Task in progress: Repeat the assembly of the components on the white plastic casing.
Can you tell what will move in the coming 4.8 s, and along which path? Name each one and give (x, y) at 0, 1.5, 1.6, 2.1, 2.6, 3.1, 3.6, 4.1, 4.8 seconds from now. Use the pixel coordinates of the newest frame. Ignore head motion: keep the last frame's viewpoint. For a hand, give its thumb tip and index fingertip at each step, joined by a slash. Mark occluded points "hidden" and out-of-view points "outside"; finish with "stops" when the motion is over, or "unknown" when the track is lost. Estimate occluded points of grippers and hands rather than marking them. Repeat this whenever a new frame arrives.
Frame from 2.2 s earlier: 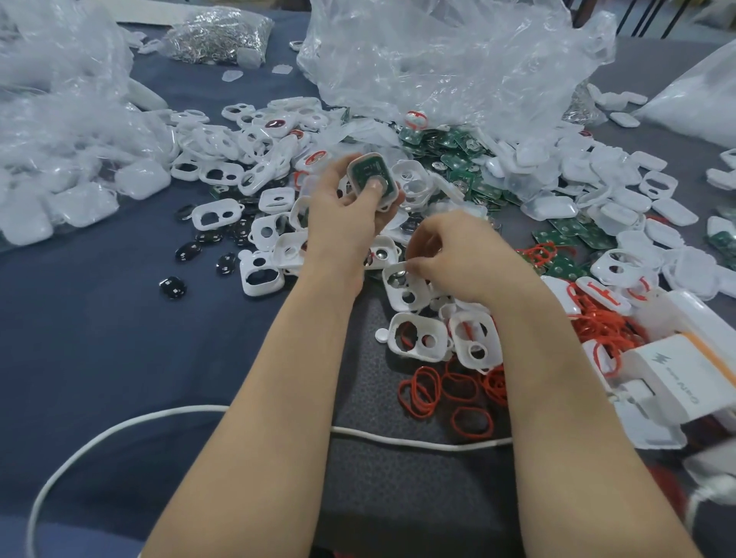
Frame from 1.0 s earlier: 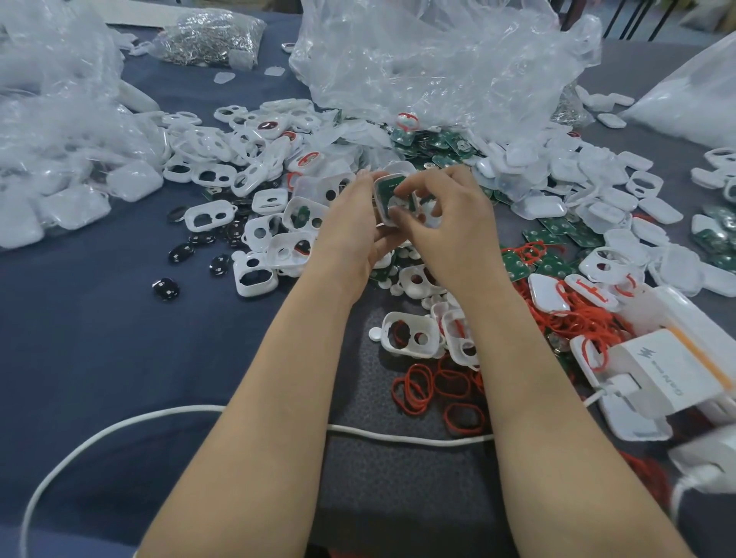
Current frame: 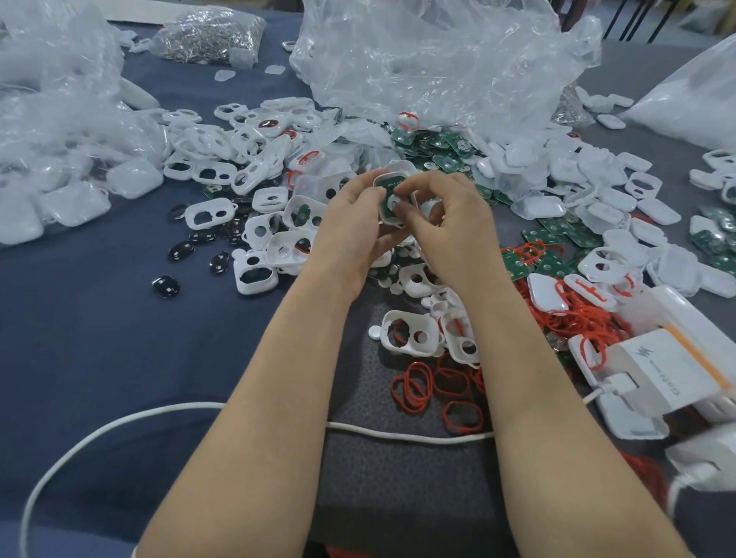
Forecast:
white casing with green circuit board: (392, 196) (365, 184) (362, 185) (358, 183) (367, 183) (366, 186) (312, 168) (329, 169) (341, 174)
translucent plastic piece: hidden hidden hidden hidden hidden hidden hidden (432, 212) (418, 197)
left hand: (381, 196)/(399, 174) (371, 188)/(365, 164) (365, 188)/(361, 165) (364, 183)/(355, 163) (372, 184)/(363, 163) (372, 190)/(364, 167) (319, 169)/(300, 152) (335, 168)/(318, 151) (347, 174)/(330, 156)
right hand: (397, 202)/(393, 189) (477, 191)/(461, 182) (459, 198)/(444, 192) (397, 220)/(409, 207) (483, 228)/(488, 208) (477, 220)/(474, 200) (499, 205)/(481, 178) (449, 193)/(444, 193) (436, 193)/(438, 192)

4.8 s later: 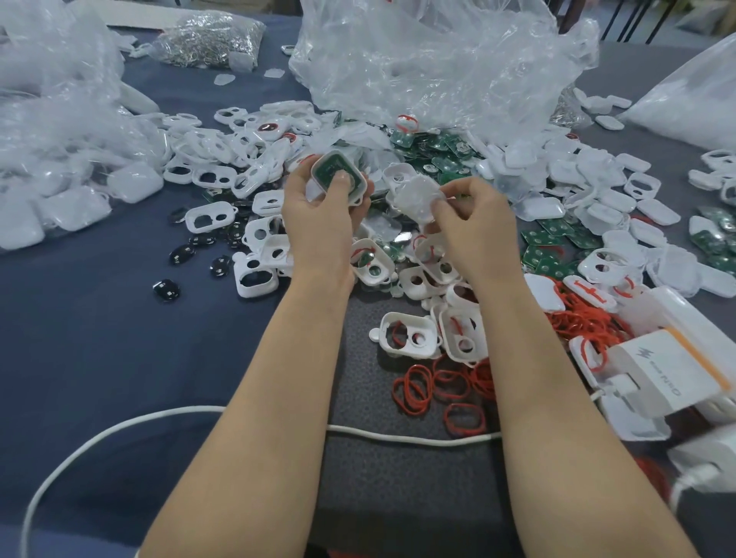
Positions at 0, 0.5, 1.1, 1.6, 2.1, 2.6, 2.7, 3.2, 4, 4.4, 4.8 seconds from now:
white casing with green circuit board: (339, 177) (329, 174) (337, 174) (346, 176) (372, 188) (392, 200) (389, 199) (382, 193) (384, 195) (387, 196) (402, 209)
white back cover: hidden hidden hidden (446, 168) (445, 188) (440, 186) (433, 180) (441, 179) (445, 171) (431, 171) (418, 204)
left hand: (345, 177)/(328, 160) (333, 174)/(315, 157) (341, 173)/(327, 157) (350, 174)/(333, 156) (376, 187)/(370, 169) (390, 201)/(392, 180) (389, 199)/(391, 181) (388, 200)/(385, 176) (371, 186)/(383, 175) (367, 182)/(386, 179) (381, 186)/(411, 188)
right hand: (434, 195)/(436, 194) (463, 190)/(453, 172) (463, 186)/(453, 189) (446, 172)/(448, 159) (446, 160)/(450, 146) (447, 177)/(432, 161) (439, 191)/(431, 165) (444, 192)/(446, 173) (442, 190)/(449, 166) (445, 178)/(450, 163) (433, 178)/(421, 176)

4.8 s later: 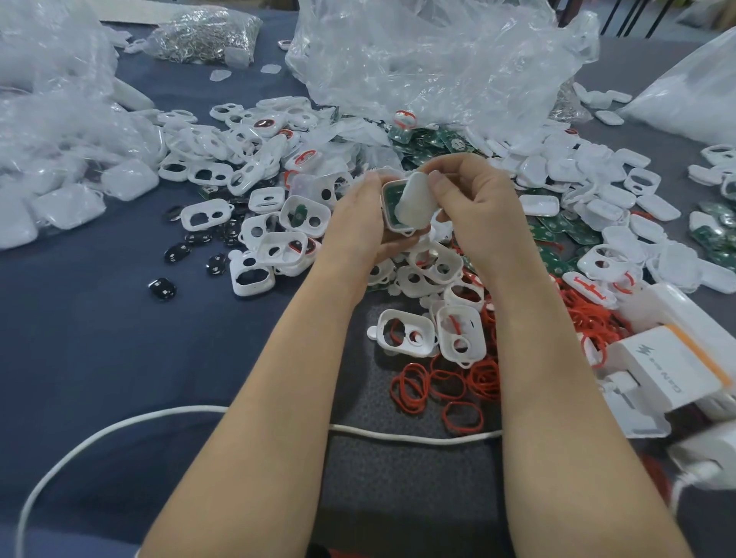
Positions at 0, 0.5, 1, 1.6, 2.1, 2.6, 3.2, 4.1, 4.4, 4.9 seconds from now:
white casing with green circuit board: (400, 206) (413, 209) (373, 187) (373, 184) (359, 186) (389, 180) (387, 176) (406, 198) (396, 185) (396, 176)
white back cover: (416, 200) (413, 204) (372, 182) (372, 180) (358, 181) (389, 177) (387, 171) (406, 195) (396, 183) (396, 173)
left hand: (379, 182)/(409, 184) (396, 197)/(423, 184) (357, 186)/(362, 168) (347, 173)/(368, 167) (345, 176)/(356, 163) (383, 170)/(390, 154) (379, 183)/(394, 176) (400, 191)/(400, 168) (387, 184)/(377, 180) (381, 189)/(382, 179)
right hand: (432, 174)/(419, 172) (421, 177)/(406, 177) (370, 193)/(384, 172) (375, 193)/(372, 184) (361, 188)/(358, 175) (409, 182)/(413, 181) (390, 192)/(392, 186) (416, 177)/(407, 176) (428, 171)/(403, 181) (406, 188)/(395, 186)

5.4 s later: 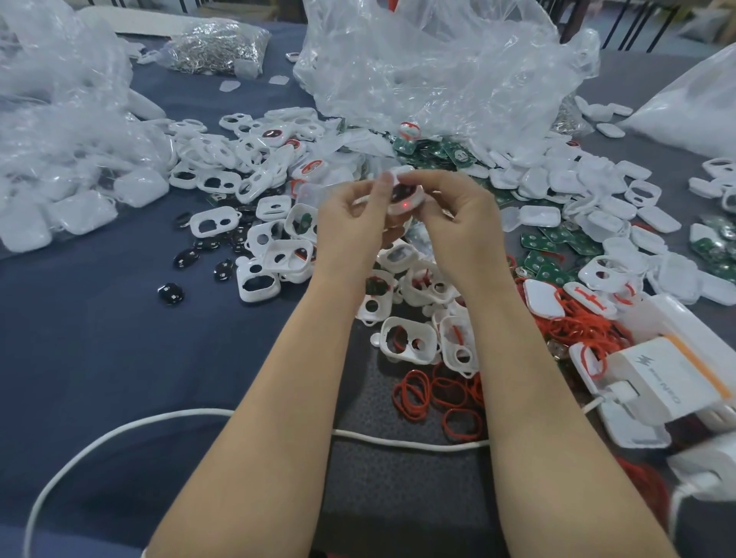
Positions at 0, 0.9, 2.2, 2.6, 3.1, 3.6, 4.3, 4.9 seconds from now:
white back cover: (403, 185) (409, 186) hidden hidden hidden hidden (399, 187) (404, 201)
left hand: (380, 176)/(387, 186) (395, 200)/(403, 181) (386, 177)/(398, 178) (400, 194)/(404, 192) (392, 198)/(404, 192) (390, 197)/(399, 191) (393, 202)/(391, 185) (381, 198)/(392, 206)
right hand: (424, 201)/(399, 178) (411, 186)/(417, 177) (403, 197)/(409, 196) (409, 196)/(418, 195) (405, 197)/(406, 192) (415, 196)/(398, 190) (403, 207)/(413, 176) (400, 220)/(413, 208)

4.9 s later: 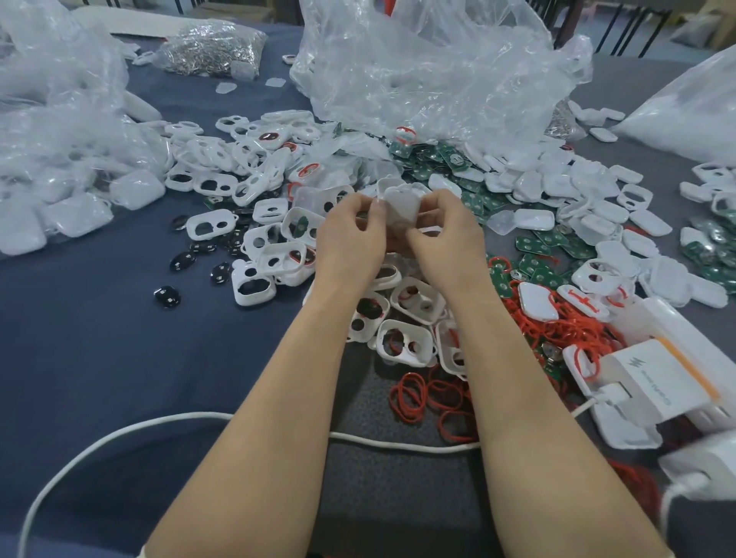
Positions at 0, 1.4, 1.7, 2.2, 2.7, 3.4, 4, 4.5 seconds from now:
left hand: (377, 201)/(388, 209) (388, 211)/(401, 192) (395, 194)/(392, 190) (391, 191)/(392, 191) (399, 205)/(403, 196) (383, 192)/(385, 193) (384, 199)/(389, 193) (389, 202)/(394, 193)
right hand: (396, 223)/(409, 211) (397, 210)/(399, 207) (396, 218)/(389, 205) (399, 215)/(387, 204) (410, 197)/(403, 196) (402, 200)/(385, 195) (397, 222)/(388, 210) (400, 220)/(394, 211)

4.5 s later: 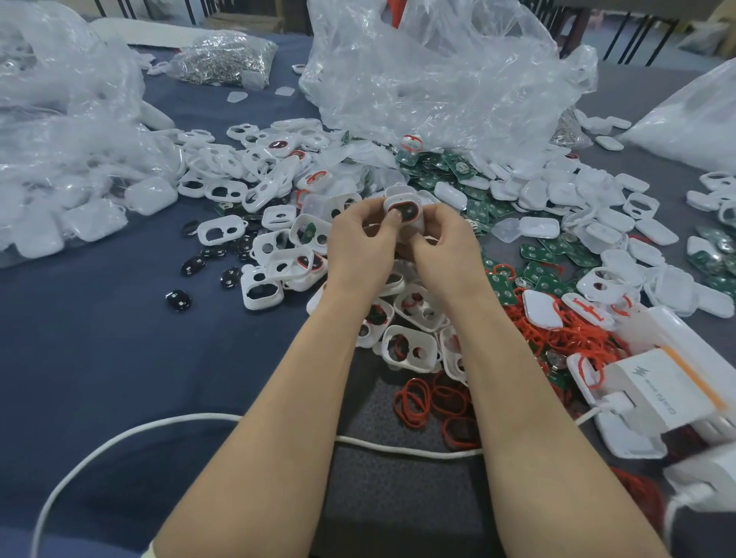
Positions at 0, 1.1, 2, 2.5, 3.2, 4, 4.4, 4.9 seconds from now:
empty white casing with holes: hidden hidden (260, 115) (394, 195) (398, 197) (363, 189) (369, 192) (377, 193)
left hand: (395, 210)/(400, 201) (162, 122)/(166, 120) (234, 80)/(257, 134) (399, 198)/(388, 193) (390, 185)/(393, 190) (354, 182)/(367, 185) (361, 180)/(371, 182) (366, 183)/(376, 186)
right hand: (405, 228)/(400, 219) (211, 139)/(194, 122) (272, 101)/(274, 102) (451, 231)/(447, 227) (454, 268)/(447, 257) (412, 243)/(417, 240) (467, 225)/(460, 207) (437, 230)/(425, 229)

